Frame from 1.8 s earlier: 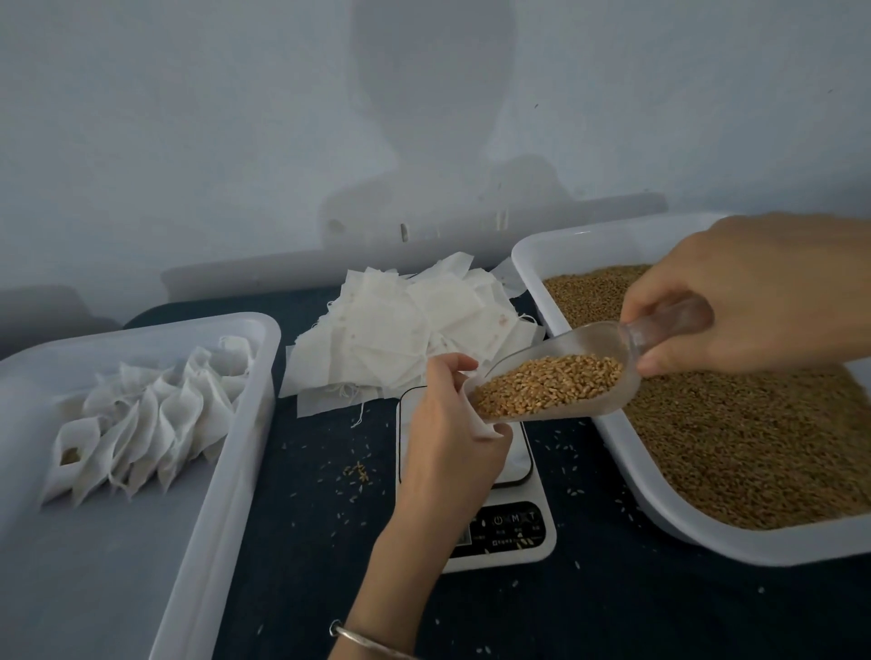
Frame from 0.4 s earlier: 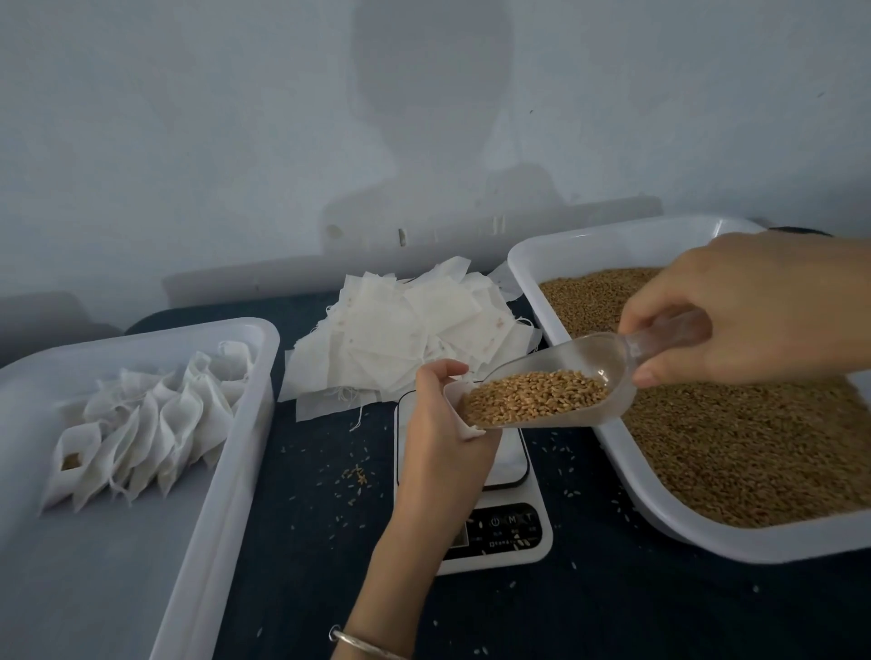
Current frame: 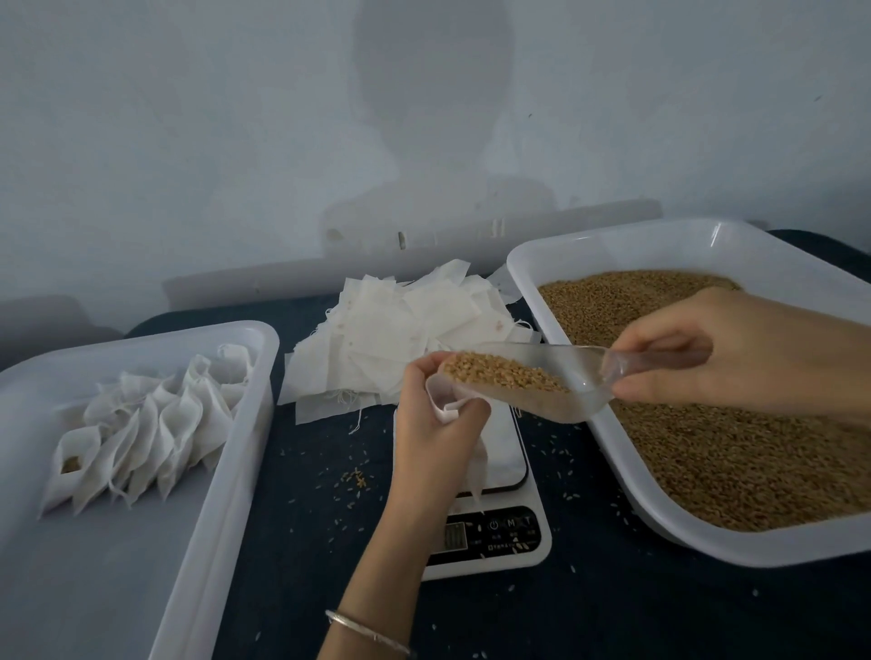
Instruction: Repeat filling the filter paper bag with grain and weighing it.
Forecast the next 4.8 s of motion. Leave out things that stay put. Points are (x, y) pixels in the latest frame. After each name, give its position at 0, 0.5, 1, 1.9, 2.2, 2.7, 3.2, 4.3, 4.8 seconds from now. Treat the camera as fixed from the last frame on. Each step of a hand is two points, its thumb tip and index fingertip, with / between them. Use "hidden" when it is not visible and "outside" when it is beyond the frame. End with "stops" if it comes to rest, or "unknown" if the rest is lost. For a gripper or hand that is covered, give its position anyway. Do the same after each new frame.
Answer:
clear plastic scoop: (565, 378) (631, 318) (641, 325) (563, 336) (560, 343) (556, 339) (557, 341) (573, 362) (622, 340)
white filter paper bag: (465, 429) (444, 393) (443, 414) (438, 416) (440, 416) (442, 417) (445, 417) (444, 413) (453, 412)
left hand: (484, 398)/(467, 360) (499, 410)/(427, 324) (292, 354)/(312, 327) (435, 360)/(420, 394) (427, 367)/(421, 397) (435, 366)/(428, 399) (435, 366)/(431, 402) (432, 364)/(423, 400) (403, 343)/(397, 392)
right hand: (628, 393)/(590, 388) (646, 342)/(642, 336) (651, 355)/(657, 343) (596, 335)/(577, 331) (579, 347)/(575, 333) (567, 342)/(566, 326) (565, 346)/(570, 326) (612, 396)/(587, 378) (637, 375)/(638, 368)

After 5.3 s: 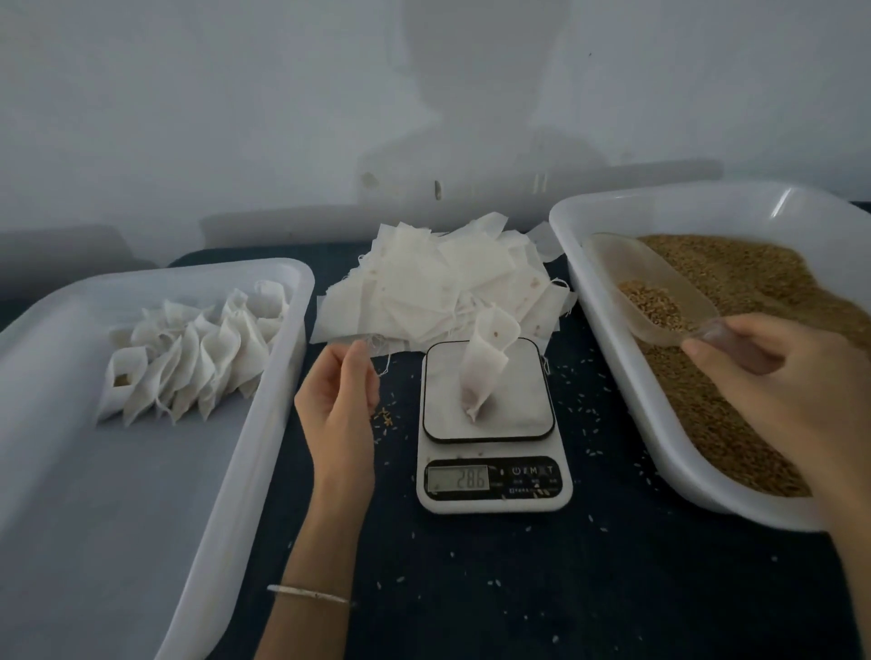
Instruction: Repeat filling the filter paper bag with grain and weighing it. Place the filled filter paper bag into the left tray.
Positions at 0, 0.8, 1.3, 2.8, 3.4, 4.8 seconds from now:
clear plastic scoop: (674, 309) (662, 310) (671, 346) (682, 370) stops
white filter paper bag: (486, 362) (486, 362) (486, 362) (248, 397) stops
white filter paper bag: hidden hidden hidden (494, 274) (527, 245) (482, 456)
left hand: (358, 345)/(367, 386) (349, 382)/(358, 418) (511, 369)/(442, 325) (259, 381)/(246, 393) (454, 341)/(454, 316) (511, 469)/(491, 478)
right hand: (683, 341)/(694, 331) (695, 327)/(695, 322) (683, 376)/(726, 312) (515, 301)/(515, 306) (566, 237)/(551, 237) (492, 524)/(500, 485)

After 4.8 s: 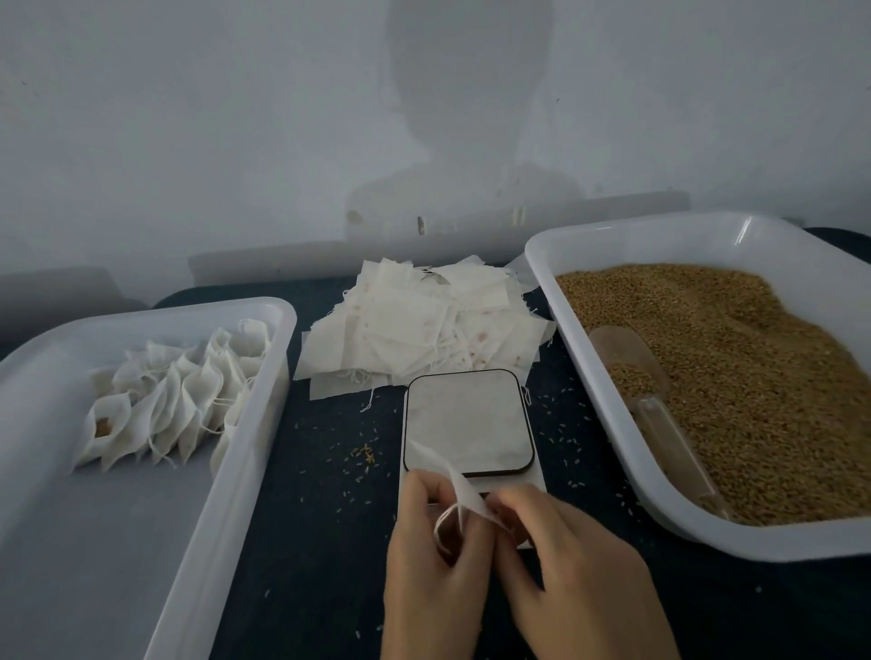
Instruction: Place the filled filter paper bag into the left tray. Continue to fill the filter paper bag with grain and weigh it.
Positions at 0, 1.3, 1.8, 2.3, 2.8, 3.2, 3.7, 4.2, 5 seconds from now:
clear plastic scoop: (645, 401) (645, 401) (644, 398) (721, 396) (671, 351) (639, 358) (679, 312) (595, 366) (566, 360)
white filter paper bag: (459, 493) (492, 523) (426, 480) (417, 468) (425, 466) (442, 472) (449, 446) (455, 405) (472, 413)
left hand: (488, 505)/(468, 515) (551, 561)/(536, 472) (466, 472)/(446, 455) (460, 465)/(446, 438) (463, 463)/(458, 441) (482, 472)/(475, 448) (481, 451)/(474, 420) (491, 409)/(466, 364) (492, 425)/(471, 368)
right hand: (471, 563)/(477, 522) (468, 500)/(464, 497) (642, 465)/(690, 478) (762, 377)/(805, 401) (691, 372)/(694, 383) (648, 359)/(650, 364) (710, 353)/(694, 336) (688, 377)/(603, 340) (597, 348)/(580, 346)

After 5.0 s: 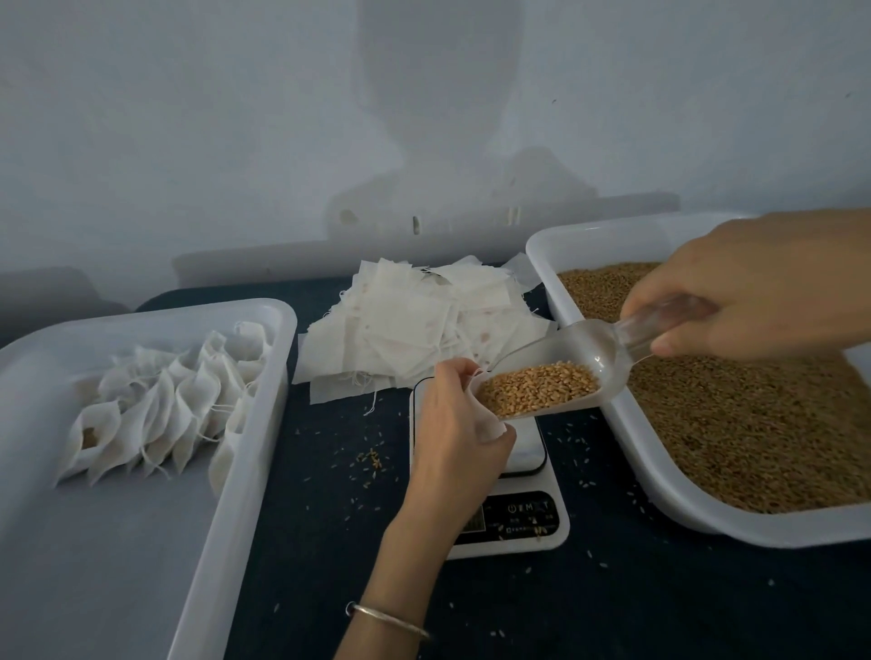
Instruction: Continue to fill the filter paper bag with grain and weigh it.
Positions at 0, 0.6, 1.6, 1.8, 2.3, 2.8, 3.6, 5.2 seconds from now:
clear plastic scoop: (588, 361) (587, 359) (615, 336) (678, 294) (680, 322) (661, 353) (661, 349) (663, 379)
white filter paper bag: (487, 415) (488, 417) (463, 402) (465, 401) (453, 419) (455, 413) (455, 413) (345, 375)
left hand: (504, 426)/(484, 370) (507, 428)/(487, 376) (485, 395)/(464, 358) (523, 412)/(449, 330) (454, 390)/(429, 341) (426, 354)/(412, 328) (312, 439)/(340, 419) (323, 317)/(326, 358)
right hand: (621, 348)/(601, 346) (616, 332)/(602, 331) (670, 364)/(632, 349) (703, 339)/(690, 320) (699, 366)/(683, 341) (685, 384)/(677, 379) (685, 381)/(674, 372) (681, 353)/(665, 317)

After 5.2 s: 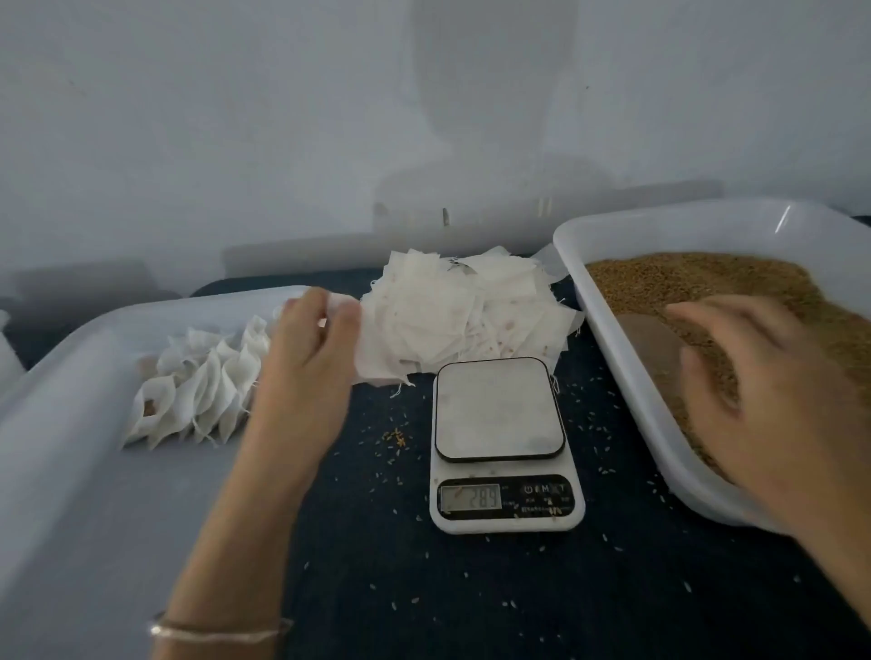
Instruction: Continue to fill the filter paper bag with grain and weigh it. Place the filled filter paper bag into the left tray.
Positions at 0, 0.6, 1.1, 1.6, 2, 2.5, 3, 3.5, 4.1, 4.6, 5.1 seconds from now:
white filter paper bag: (365, 347) (270, 392) (226, 413) (244, 430) stops
white filter paper bag: hidden hidden hidden hidden (463, 334) (469, 336) (494, 326) (481, 387) (485, 429) (491, 440) (501, 435)
right hand: (700, 338)/(686, 303) (408, 610)/(435, 551) (507, 511)/(527, 484) (478, 358)/(483, 326) (474, 337)/(480, 321) (486, 329)/(495, 304) (519, 332)/(503, 323) (524, 390)/(546, 348) (515, 423)/(493, 433) (522, 424)/(496, 438) (502, 431)/(501, 433)

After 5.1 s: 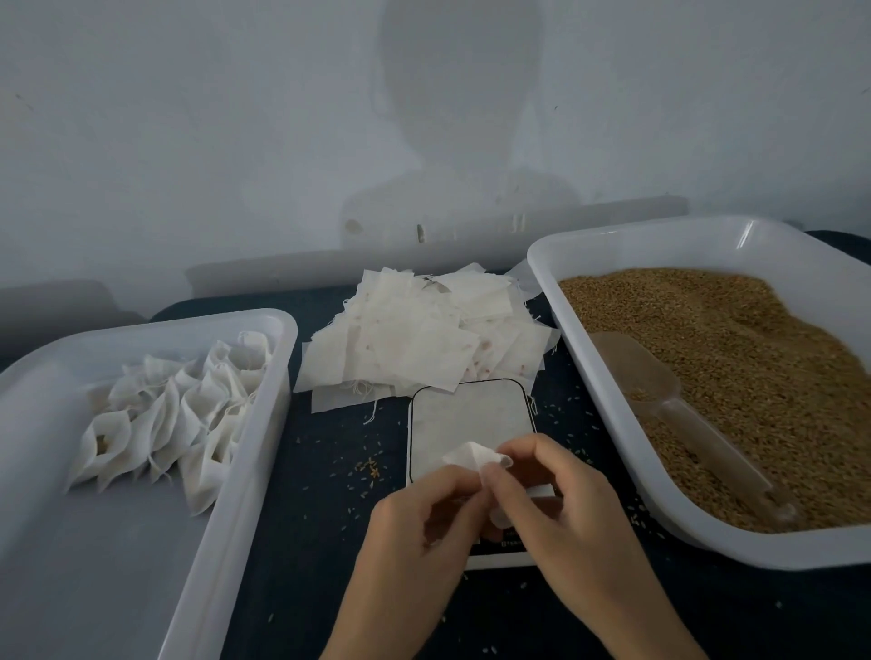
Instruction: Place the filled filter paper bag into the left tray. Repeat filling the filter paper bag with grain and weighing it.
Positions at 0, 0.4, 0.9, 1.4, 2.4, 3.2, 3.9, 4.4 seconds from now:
clear plastic scoop: (663, 397) (663, 397) (663, 397) (663, 397) (663, 397) (685, 369) (709, 341) (724, 346)
white filter paper bag: (476, 471) (471, 473) (469, 493) (470, 515) (498, 418) (605, 387) (561, 378) (535, 387)
left hand: (499, 493)/(516, 495) (461, 467)/(466, 496) (496, 487)/(478, 517) (504, 513)/(487, 509) (533, 440)/(531, 399) (626, 414)/(624, 395) (593, 405)/(584, 374) (548, 412)/(551, 361)
right hand: (477, 467)/(477, 468) (494, 488)/(497, 468) (476, 523)/(450, 485) (479, 484)/(462, 492) (670, 379)/(694, 393) (698, 360)/(739, 386) (719, 374)/(730, 377) (812, 356)/(726, 321)

